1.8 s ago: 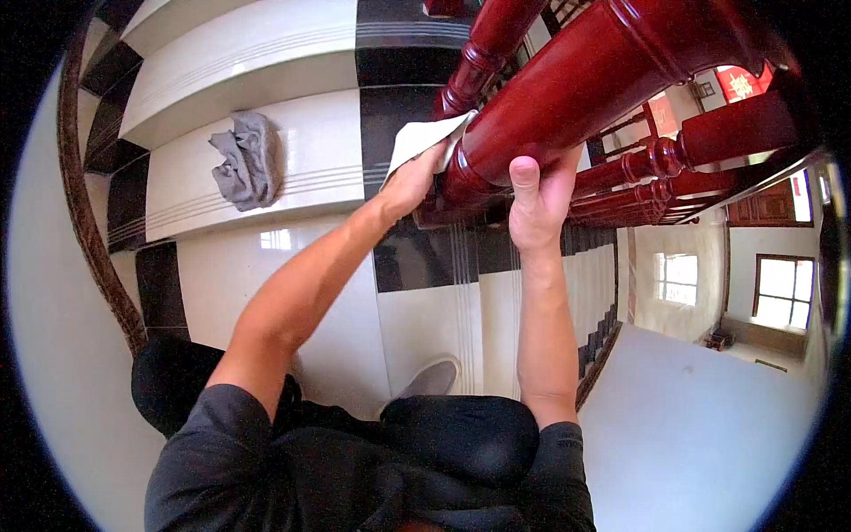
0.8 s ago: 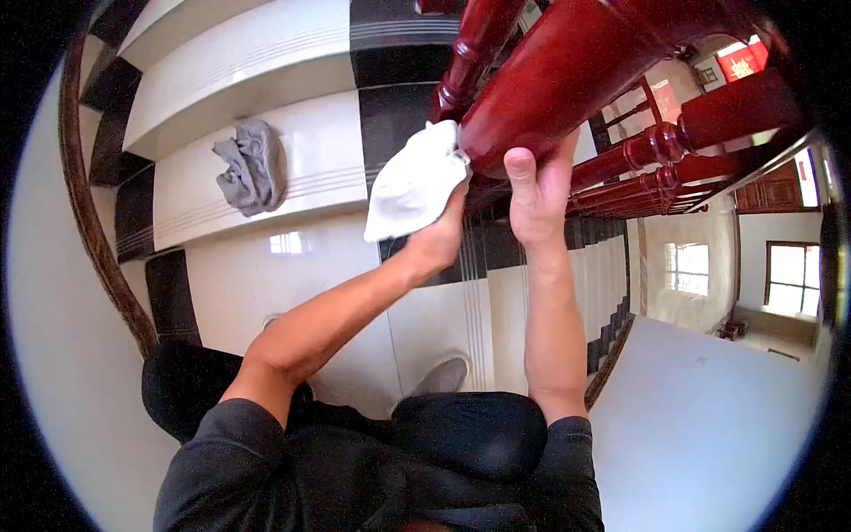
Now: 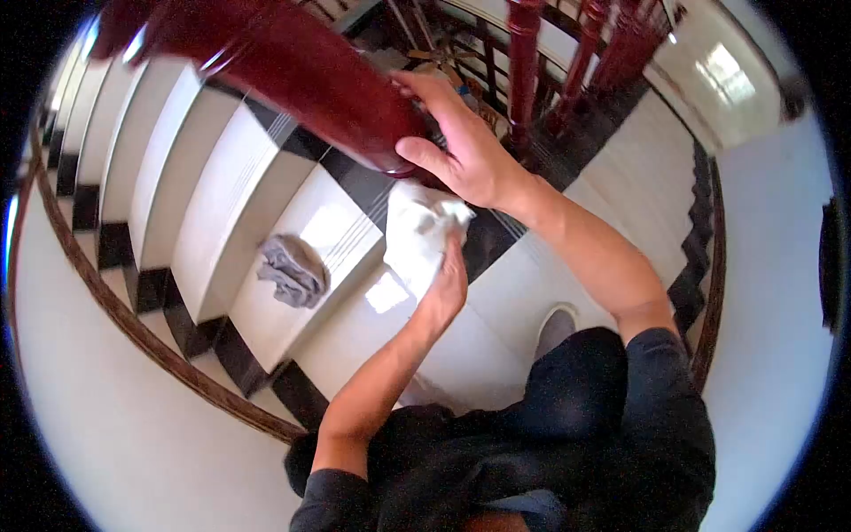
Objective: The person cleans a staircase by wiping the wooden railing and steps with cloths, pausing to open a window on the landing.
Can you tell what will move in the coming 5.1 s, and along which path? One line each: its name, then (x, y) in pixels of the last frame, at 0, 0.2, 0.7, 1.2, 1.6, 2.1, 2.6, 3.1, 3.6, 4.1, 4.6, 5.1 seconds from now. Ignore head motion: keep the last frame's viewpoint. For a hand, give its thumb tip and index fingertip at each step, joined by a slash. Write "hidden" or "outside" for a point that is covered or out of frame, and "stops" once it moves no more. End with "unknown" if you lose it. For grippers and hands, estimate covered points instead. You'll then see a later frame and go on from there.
white cloth: (419, 233) (448, 255) (502, 142) (448, 160) (444, 150) (464, 174) (473, 189) (465, 196) (445, 228) (400, 188) (475, 257) (439, 253)
left hand: (463, 238)/(450, 212) (487, 269)/(490, 243) (355, 211)/(330, 182) (390, 100)/(303, 68) (405, 91)/(307, 63) (389, 92)/(294, 83) (390, 91)/(292, 80) (397, 93)/(294, 75) (396, 105)/(325, 72) (301, 223)/(300, 210) (283, 272)/(269, 262) (275, 275)/(265, 262)
right hand: (396, 148)/(403, 76) (483, 209)/(449, 217) (534, 129)/(512, 114) (455, 189)/(457, 158) (446, 154)/(442, 118) (470, 164)/(462, 145) (477, 186)/(475, 180) (479, 182)/(475, 189) (468, 188)/(452, 189) (410, 222)/(404, 204) (481, 256)/(468, 241) (437, 253)/(434, 224)

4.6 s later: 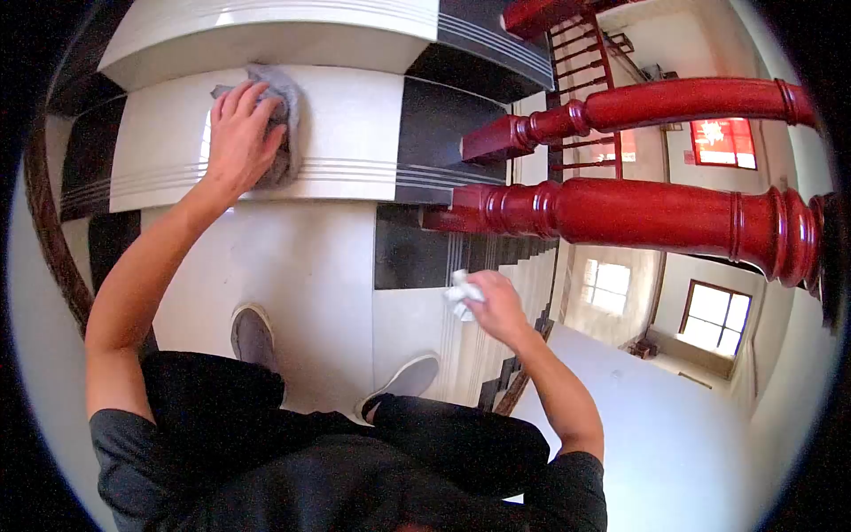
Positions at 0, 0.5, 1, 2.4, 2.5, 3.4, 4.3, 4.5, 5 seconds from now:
white cloth: (461, 295) (445, 270) (479, 273) (417, 298) (413, 293) (411, 310) (436, 328) (432, 332) (439, 321)
gray cloth: (270, 122) (268, 114) (368, 321) (474, 135) (471, 172) (482, 124) (486, 103) (469, 171) (483, 135)
left hand: (274, 128)/(276, 99) (268, 121)/(272, 94) (426, 345)/(449, 296) (412, 286)/(402, 313) (407, 280)/(398, 307) (411, 301)/(396, 312) (439, 326)/(424, 341) (433, 333)/(419, 343) (446, 321)/(424, 324)
right hand: (467, 298)/(467, 279) (446, 270)/(458, 245) (482, 270)/(496, 254) (506, 175)/(510, 156) (507, 213)/(508, 195) (504, 151)/(513, 147) (509, 128)/(516, 121) (503, 200)/(508, 189) (509, 166)/(522, 156)

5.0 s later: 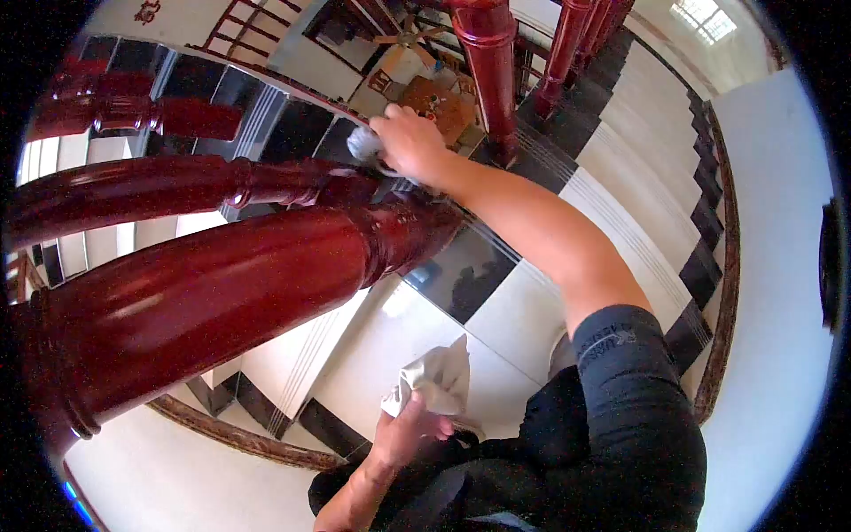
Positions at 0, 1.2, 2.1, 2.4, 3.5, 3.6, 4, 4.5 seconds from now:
white cloth: (432, 380) (434, 386) (434, 384) (438, 378) (427, 390) (422, 395) (426, 393) (418, 387)
gray cloth: (367, 146) (451, 190) (461, 186) (458, 191) (471, 202) (502, 226) (458, 199) (515, 229)
left hand: (416, 390)/(433, 384) (416, 394)/(429, 392) (417, 391)/(433, 393) (421, 391)/(438, 397) (426, 405)/(430, 393) (427, 407)/(430, 395) (433, 414)/(429, 399) (422, 419)/(406, 386)
right hand: (390, 153)/(381, 131) (461, 195)/(459, 170) (461, 194)/(461, 170) (465, 188)/(461, 169) (466, 204)/(482, 178) (495, 237)/(506, 207) (458, 203)/(469, 173) (516, 237)/(526, 209)

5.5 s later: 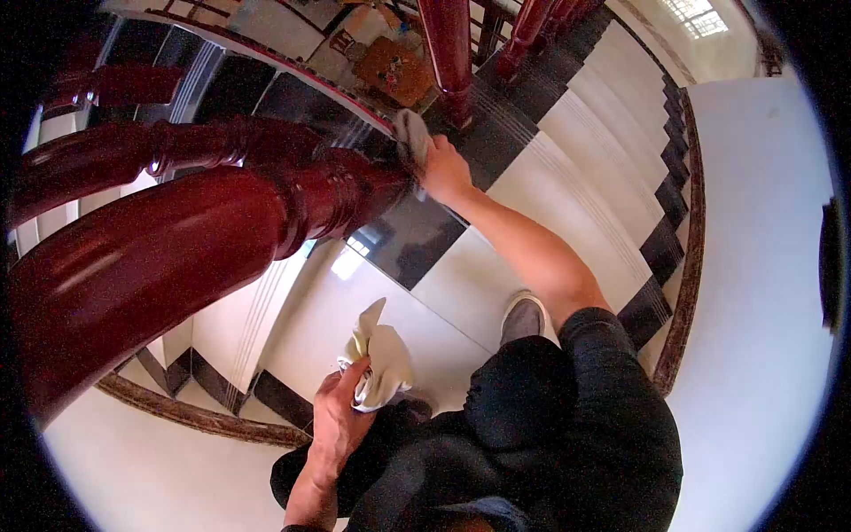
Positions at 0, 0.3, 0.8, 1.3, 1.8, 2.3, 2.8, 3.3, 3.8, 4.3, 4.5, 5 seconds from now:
white cloth: (378, 359) (379, 357) (382, 356) (380, 350) (381, 338) (390, 341) (403, 337) (394, 342) (395, 328) (391, 348) (396, 347) (397, 341)
gray cloth: (412, 146) (509, 215) (454, 176) (418, 129) (480, 181) (478, 180) (402, 132) (408, 131) (482, 186) (422, 137) stops
left hand: (379, 391)/(367, 358) (378, 389)/(366, 354) (378, 388)/(366, 354) (380, 386)/(370, 353) (383, 374)/(373, 339) (383, 371)/(378, 339) (397, 367)/(394, 339) (394, 371)/(383, 345) (395, 366)/(384, 331) (392, 376)/(381, 349) (395, 378)/(386, 349) (394, 374)/(383, 342)
right hand: (413, 169)/(427, 140) (499, 226)/(504, 204) (449, 186)/(456, 166) (427, 147)/(432, 127) (476, 188)/(467, 182) (479, 194)/(462, 175) (401, 142)/(398, 126) (422, 139)/(409, 122) (495, 196)/(486, 184) (431, 146)/(423, 134) (429, 143)/(422, 132) (424, 142)/(422, 134)

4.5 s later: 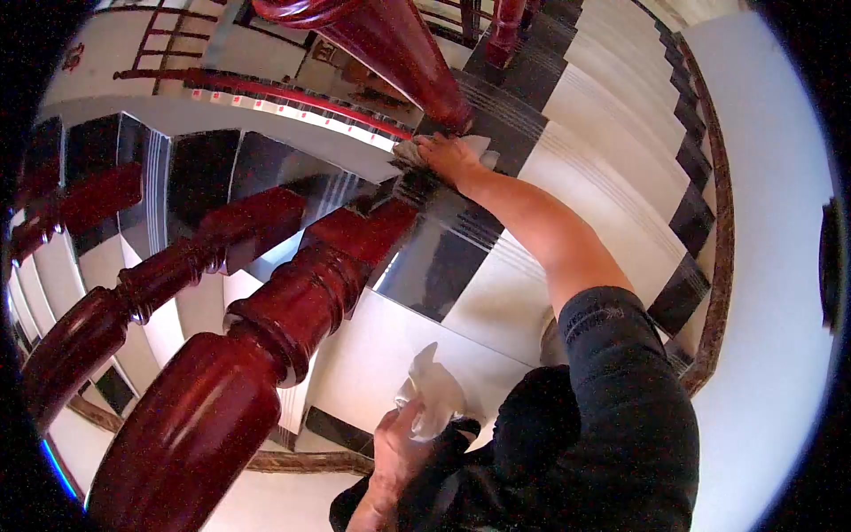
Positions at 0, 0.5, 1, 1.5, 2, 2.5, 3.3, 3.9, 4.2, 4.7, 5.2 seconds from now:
white cloth: (432, 394) (432, 388) (440, 393) (435, 391) (441, 388) (446, 400) (427, 389) (448, 369) (441, 363) (448, 372) (439, 390)
gray cloth: (419, 153) (417, 152) (414, 153) (413, 153) (463, 163) (410, 145) (452, 76) (478, 82) (464, 94) (504, 108) (511, 121)
left hand: (436, 423)/(423, 397) (434, 420)/(418, 392) (440, 428)/(431, 393) (435, 425)/(426, 400) (437, 422)/(428, 390) (438, 435)/(433, 402) (437, 420)/(420, 395) (451, 406)/(439, 375) (447, 399)/(432, 368) (452, 402)/(441, 378) (439, 422)/(429, 391)
right hand: (432, 158)/(421, 147) (427, 157)/(422, 148) (424, 157)/(416, 148) (424, 154)/(418, 145) (468, 172)/(455, 163) (421, 149)/(396, 133) (450, 86)/(444, 72) (426, 101)/(427, 96) (458, 83)/(466, 76) (518, 125)/(499, 111) (502, 134)/(491, 112)

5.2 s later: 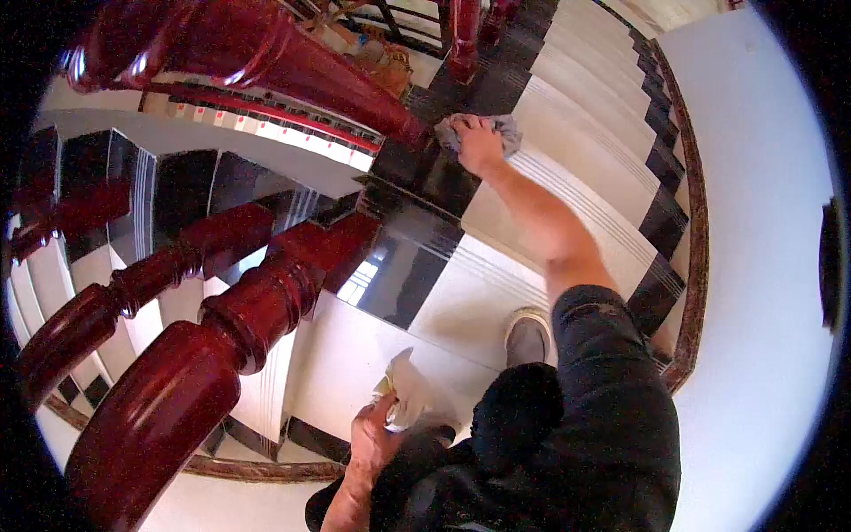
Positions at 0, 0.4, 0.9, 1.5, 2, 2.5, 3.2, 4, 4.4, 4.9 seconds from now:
white cloth: (404, 391) (402, 391) (405, 391) (403, 391) (400, 396) (400, 392) (399, 394) (388, 400) (385, 398) (387, 411)
gray cloth: (471, 134) (495, 195) (505, 214) (424, 190) (422, 185) (427, 208) (420, 220) (379, 275) (429, 211) (384, 262)
left hand: (406, 422)/(394, 392) (405, 422)/(394, 395) (404, 423)/(395, 396) (407, 423)/(394, 397) (403, 426)/(390, 400) (403, 423)/(391, 397) (400, 425)/(390, 399) (394, 429)/(375, 402) (391, 429)/(376, 403) (391, 439)/(380, 414)
right hand: (462, 147)/(452, 127) (497, 192)/(494, 186) (501, 224)/(484, 216) (444, 200)/(425, 194) (425, 185)/(417, 174) (438, 245)/(431, 236) (430, 245)/(417, 233) (386, 318)/(371, 311) (435, 245)/(419, 233) (367, 276)/(353, 262)

